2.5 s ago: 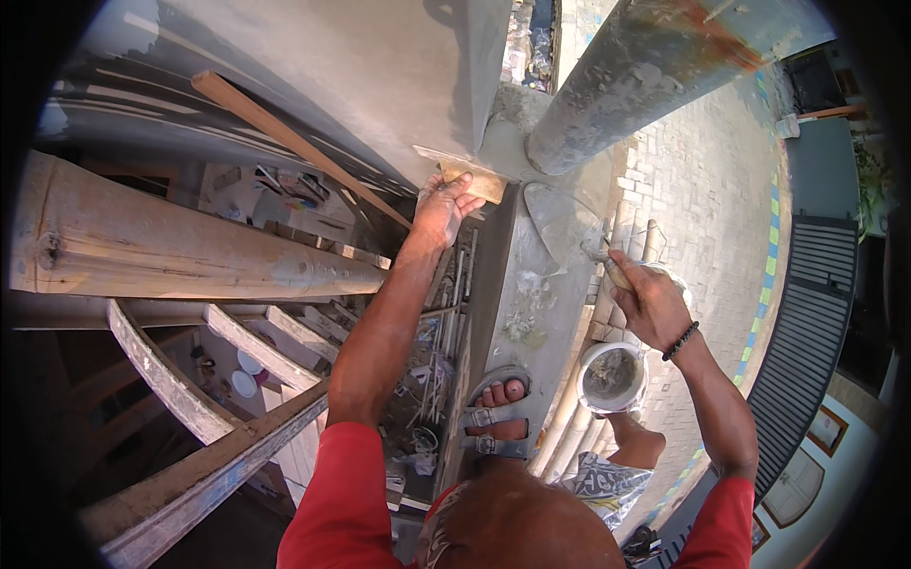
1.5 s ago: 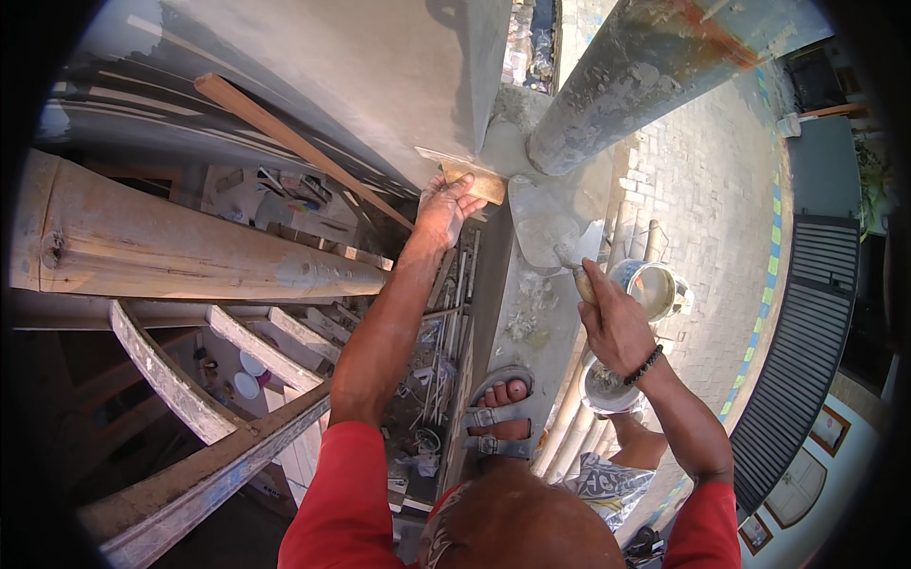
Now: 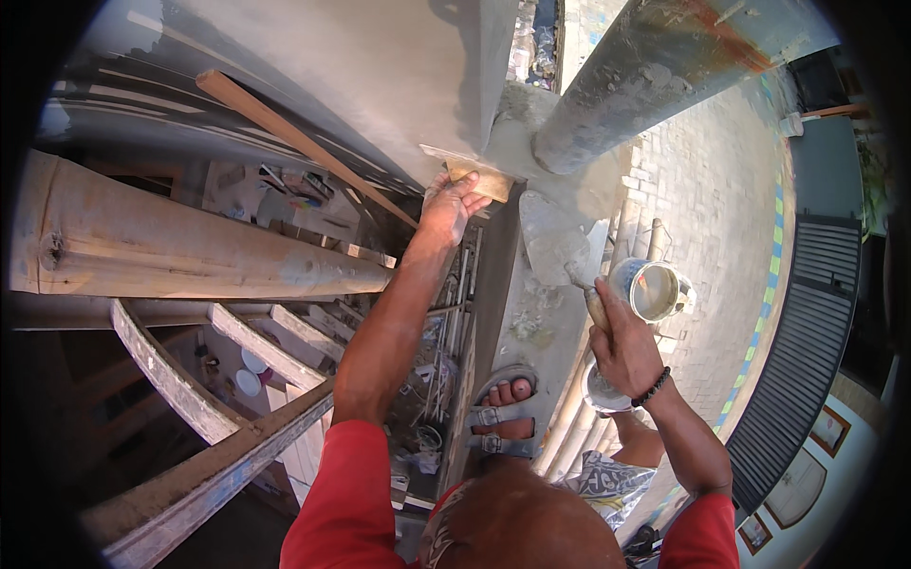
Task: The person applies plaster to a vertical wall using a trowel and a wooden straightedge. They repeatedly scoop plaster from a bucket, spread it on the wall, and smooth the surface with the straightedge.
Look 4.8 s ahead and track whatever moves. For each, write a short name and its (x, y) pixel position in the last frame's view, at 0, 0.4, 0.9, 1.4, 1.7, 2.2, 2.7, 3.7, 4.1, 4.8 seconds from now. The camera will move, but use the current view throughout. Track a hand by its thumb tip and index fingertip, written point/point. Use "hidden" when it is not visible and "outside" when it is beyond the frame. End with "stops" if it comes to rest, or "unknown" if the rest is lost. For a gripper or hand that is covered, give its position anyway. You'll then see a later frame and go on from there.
metal trowel with wooden handle: (565, 252) (539, 216) (603, 273) (608, 79) (591, 62) hidden hidden hidden hidden hidden
right hand: (598, 330)/(604, 280) (554, 298)/(568, 250) (638, 342)/(647, 305) (690, 101)/(682, 79) (637, 65)/(627, 53) (602, 54)/(593, 57) (639, 62)/(629, 61) (665, 79)/(655, 75) (662, 79)/(653, 74) (632, 65)/(624, 59)

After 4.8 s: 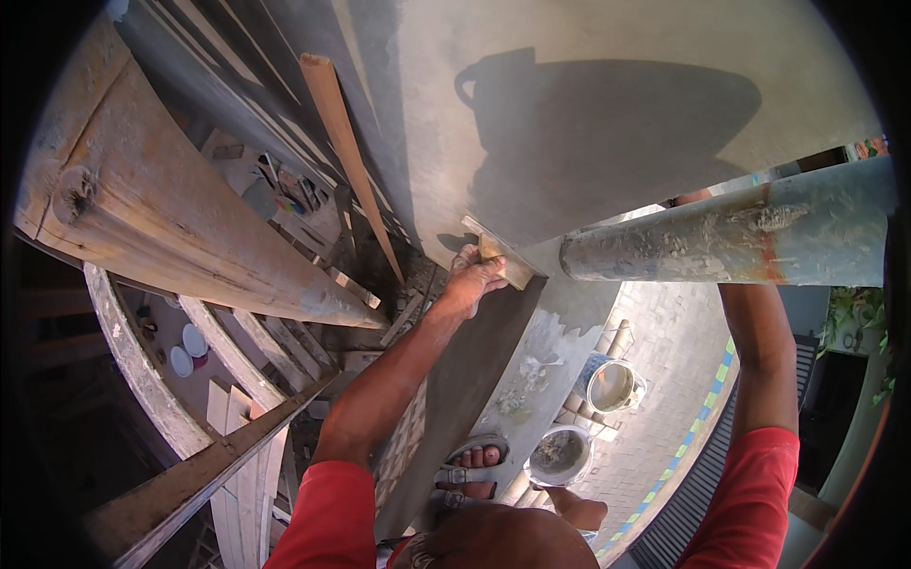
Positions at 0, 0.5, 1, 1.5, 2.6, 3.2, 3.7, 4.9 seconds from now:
right hand: (664, 199)/(658, 192) (646, 187)/(639, 183) (629, 181)/(621, 183) (640, 187)/(627, 186) (651, 182)/(645, 181) (619, 181)/(620, 184) (637, 176)/(630, 178) (661, 192)/(648, 192)

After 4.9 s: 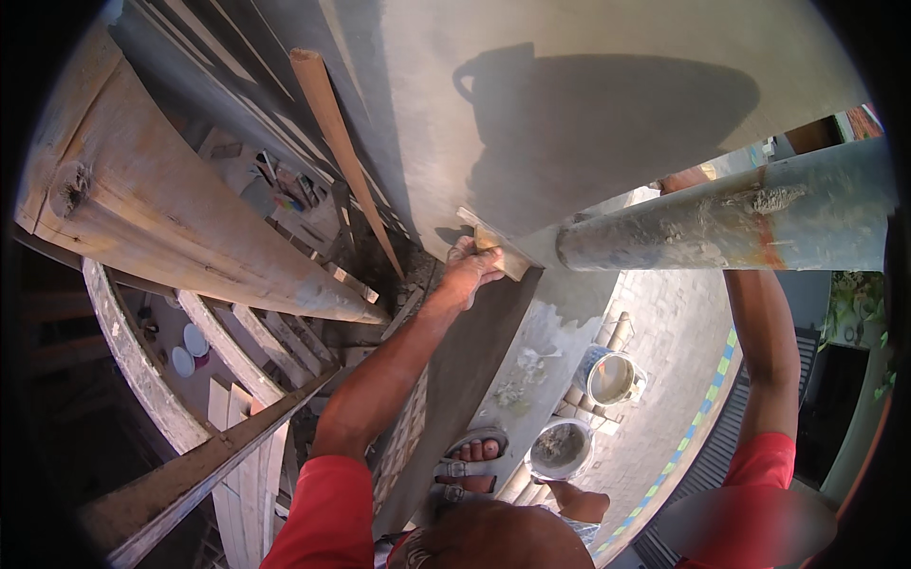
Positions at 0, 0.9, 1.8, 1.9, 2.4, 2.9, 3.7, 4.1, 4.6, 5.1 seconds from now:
wooden plastering float: (495, 242) (501, 242) (483, 227) (489, 229) (486, 229) (485, 229) (484, 227) (486, 228) (481, 228) (488, 233)
metal trowel with wooden handle: hidden (659, 186) (533, 290) (536, 282) (513, 321) (538, 278) (532, 297) (541, 276) (518, 317) (526, 302)
right hand: (664, 183)/(651, 183) (701, 234)/(699, 225) (514, 328)/(517, 331) (514, 314)/(516, 320) (501, 363)/(505, 358) (523, 305)/(523, 313) (510, 342)/(513, 342) (523, 298)/(524, 308) (501, 361)/(505, 363) (504, 335)/(501, 339)

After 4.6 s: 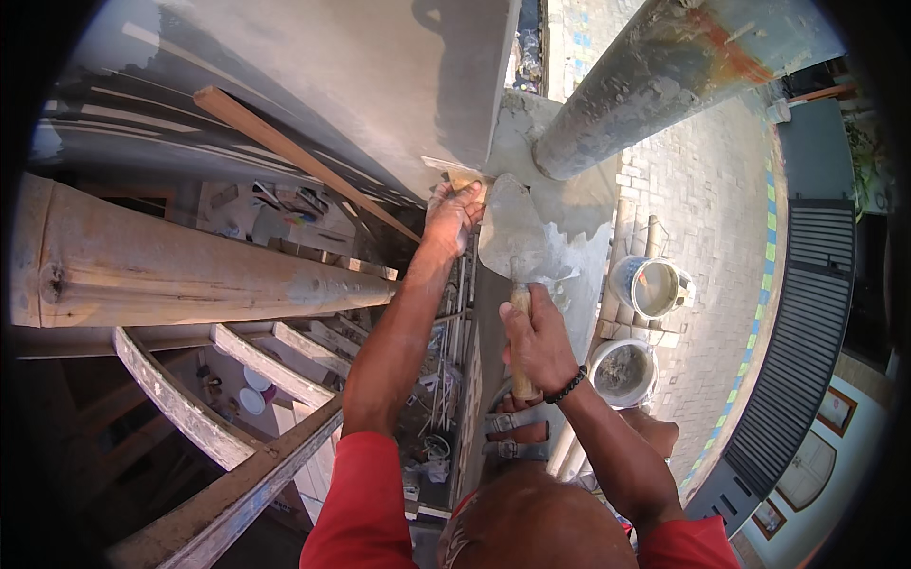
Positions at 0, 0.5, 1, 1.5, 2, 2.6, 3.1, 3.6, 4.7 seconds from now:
wooden plastering float: (458, 174) (467, 176) (467, 175) (464, 178) (466, 179) (472, 178) (464, 174) (461, 175) (475, 183)
metal trowel with wooden handle: (512, 248) (519, 230) (525, 219) (524, 246) (529, 245) (539, 224) (523, 213) (511, 250) (553, 261)
right hand: (508, 299)/(516, 300) (504, 271)/(506, 276) (516, 273)/(523, 272) (528, 303)/(533, 296) (532, 300)/(536, 295) (541, 283)/(545, 278) (522, 261)/(527, 260) (515, 299)/(522, 295) (549, 309)/(549, 308)

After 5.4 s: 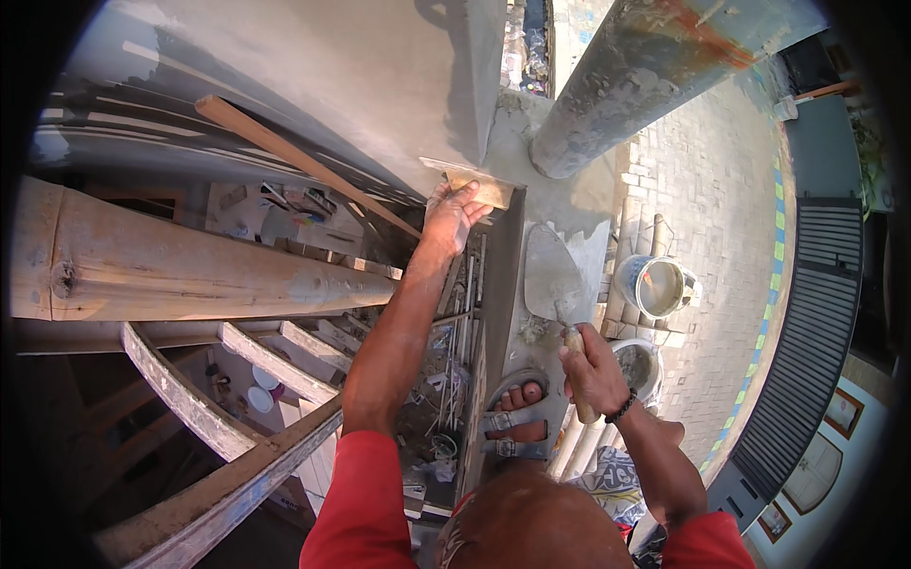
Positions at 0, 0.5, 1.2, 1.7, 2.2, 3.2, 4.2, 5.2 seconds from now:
metal trowel with wooden handle: (555, 287) (575, 281) (595, 287) (594, 291) (599, 291) (600, 293) hidden (602, 293)
right hand: (566, 345)/(566, 333) (580, 341)/(581, 328) (599, 350)/(599, 339) (597, 357)/(597, 345) stops

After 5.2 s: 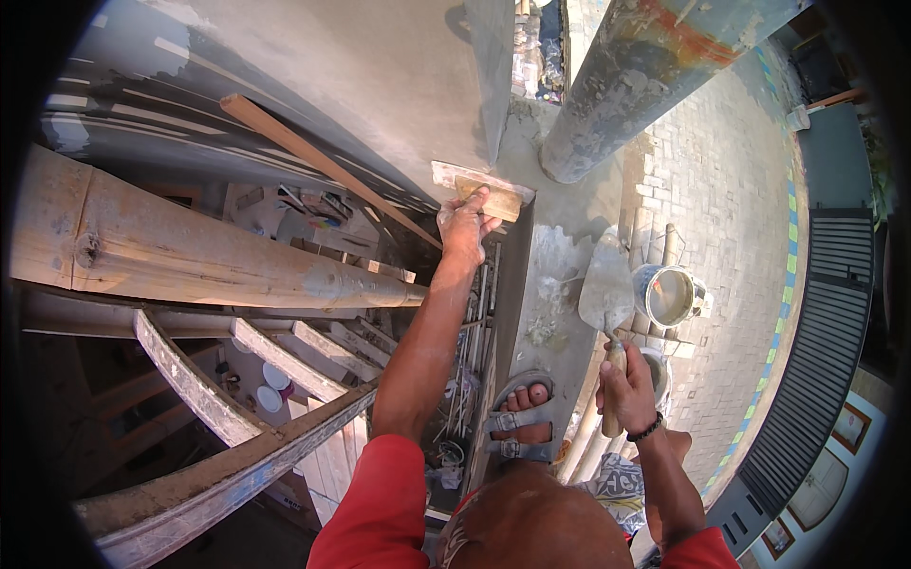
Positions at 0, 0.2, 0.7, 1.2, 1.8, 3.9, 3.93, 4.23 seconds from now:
wooden plastering float: (484, 189) (483, 188) (483, 187) (485, 188) (478, 185) (452, 192) (454, 200) (489, 218)
metal trowel with wooden handle: (608, 297) (608, 297) (609, 296) (595, 294) (551, 227) (594, 284) (594, 284) (615, 279)
left hand: (483, 188)/(469, 196) (482, 187)/(467, 195) (482, 186)/(467, 192) (483, 184)/(470, 190) (484, 184)/(472, 188) (450, 194)/(437, 198) (453, 200)/(438, 203) (495, 230)/(477, 220)
right hand: (606, 363)/(606, 353) (606, 364)/(606, 353) (607, 365)/(606, 353) (596, 361)/(599, 347) (573, 282)/(580, 268) (607, 344)/(609, 332) (606, 346)/(608, 332) (624, 347)/(627, 329)

